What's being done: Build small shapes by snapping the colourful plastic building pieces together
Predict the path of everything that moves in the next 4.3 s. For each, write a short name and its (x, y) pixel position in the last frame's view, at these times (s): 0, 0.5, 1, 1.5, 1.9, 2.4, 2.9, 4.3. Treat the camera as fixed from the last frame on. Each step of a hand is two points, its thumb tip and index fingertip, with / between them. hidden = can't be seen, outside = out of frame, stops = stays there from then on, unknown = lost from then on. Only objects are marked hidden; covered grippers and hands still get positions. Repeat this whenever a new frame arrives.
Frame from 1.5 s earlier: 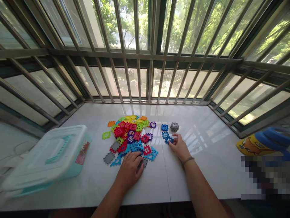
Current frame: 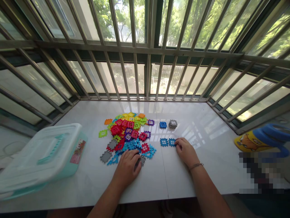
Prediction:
blue square tile: (172, 142) (173, 136) (163, 134) (163, 133) (163, 133) (163, 133) (163, 133) hidden
blue square tile: (164, 142) (164, 142) (164, 142) (163, 143) (165, 136) (163, 133) (165, 143) (164, 135)
right hand: (178, 145)/(175, 145) (174, 139)/(173, 139) (167, 136)/(165, 132) (163, 149)/(164, 139) (164, 140)/(166, 134) (163, 136)/(164, 129) (168, 145)/(166, 138) (164, 138)/(164, 130)

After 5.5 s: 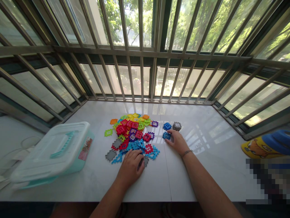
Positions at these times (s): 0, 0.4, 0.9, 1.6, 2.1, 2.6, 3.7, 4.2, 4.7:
left hand: (142, 162)/(144, 159) (142, 162)/(144, 159) (142, 162)/(144, 159) (141, 161)/(144, 160) (142, 161)/(144, 160) (142, 161)/(144, 160) (141, 162)/(144, 161) (137, 155)/(138, 147) (133, 154)/(134, 151)
right hand: (166, 139)/(167, 132) (167, 139)/(169, 131) (170, 133)/(172, 128) (164, 128)/(164, 119) (165, 129)/(163, 120) (165, 130)/(160, 122) (157, 162)/(153, 152) (157, 159)/(154, 153) (157, 158)/(155, 153)

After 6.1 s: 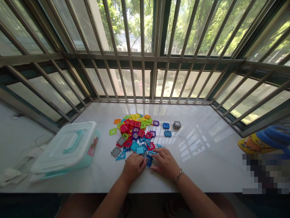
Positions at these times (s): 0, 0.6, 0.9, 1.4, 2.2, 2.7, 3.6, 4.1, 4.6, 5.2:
blue square tile: (149, 159) (149, 156) (148, 155) (139, 154) (168, 133) stops
left hand: (145, 158)/(142, 166) (146, 157)/(145, 160) (146, 159)/(146, 157) (142, 155)/(140, 159) stops
right hand: (150, 168)/(151, 156) (153, 160)/(149, 150) (155, 158)/(150, 148) (141, 159)/(139, 147) (166, 136)/(170, 130) stops

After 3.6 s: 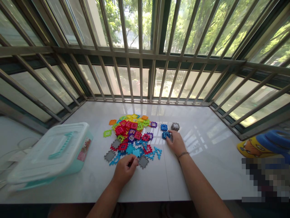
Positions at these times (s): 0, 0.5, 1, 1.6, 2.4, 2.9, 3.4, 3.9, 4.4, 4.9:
left hand: (136, 159)/(137, 165) (136, 158)/(137, 165) (136, 159)/(137, 165) (136, 158)/(137, 165) (137, 158)/(137, 165) (137, 159)/(137, 165) (136, 159)/(137, 165) (137, 158)/(137, 165) (136, 158)/(137, 165) (137, 158)/(139, 156)

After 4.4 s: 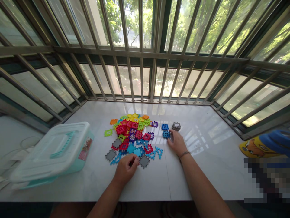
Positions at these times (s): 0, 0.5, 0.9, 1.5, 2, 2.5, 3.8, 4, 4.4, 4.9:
blue square tile: hidden (140, 150) (140, 150) (138, 150) (137, 151) (136, 152) (132, 155) (133, 155) (138, 159) (148, 149)
left hand: (137, 158)/(138, 165) (138, 157)/(140, 155) (140, 157)/(142, 155) (138, 155)/(138, 154) (139, 155)/(138, 154) (136, 155)/(139, 150) (128, 151)/(131, 147) (129, 152)/(131, 147) (136, 155)/(134, 149) (134, 160)/(135, 159)
right hand: (169, 138)/(168, 130) (171, 138)/(169, 130) (170, 138)/(169, 130) (170, 138)/(169, 131) (170, 138)/(169, 131) (170, 138)/(169, 131) (162, 144)/(159, 140) (148, 156)/(146, 149) (136, 168)/(135, 156) (146, 156)/(150, 143)

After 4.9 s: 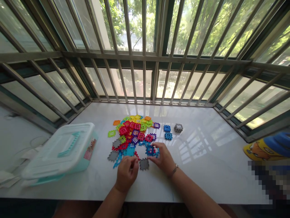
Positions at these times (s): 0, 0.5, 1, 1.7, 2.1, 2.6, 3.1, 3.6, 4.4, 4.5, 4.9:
blue square tile: (151, 150) (169, 135) stops
light blue triangular tile: (161, 153) (161, 153) (161, 153) (161, 153) (161, 153) (161, 153) (161, 153) (161, 153) (163, 151) (163, 151) (171, 149)
left hand: (137, 161)/(138, 160) (110, 187)/(111, 189) (108, 187)/(109, 188) (108, 187)/(109, 188) (107, 188)/(109, 188) (107, 187)/(109, 187) (108, 187)/(109, 188) stops
right hand: (149, 157)/(153, 144) (170, 138)/(173, 131) (169, 137)/(171, 130) (169, 138)/(171, 130) (170, 139)/(170, 131) (169, 139)/(170, 131) (170, 138)/(171, 130) (171, 139)/(170, 135) (162, 156)/(165, 151) (162, 156)/(165, 151) (170, 150)/(172, 149)

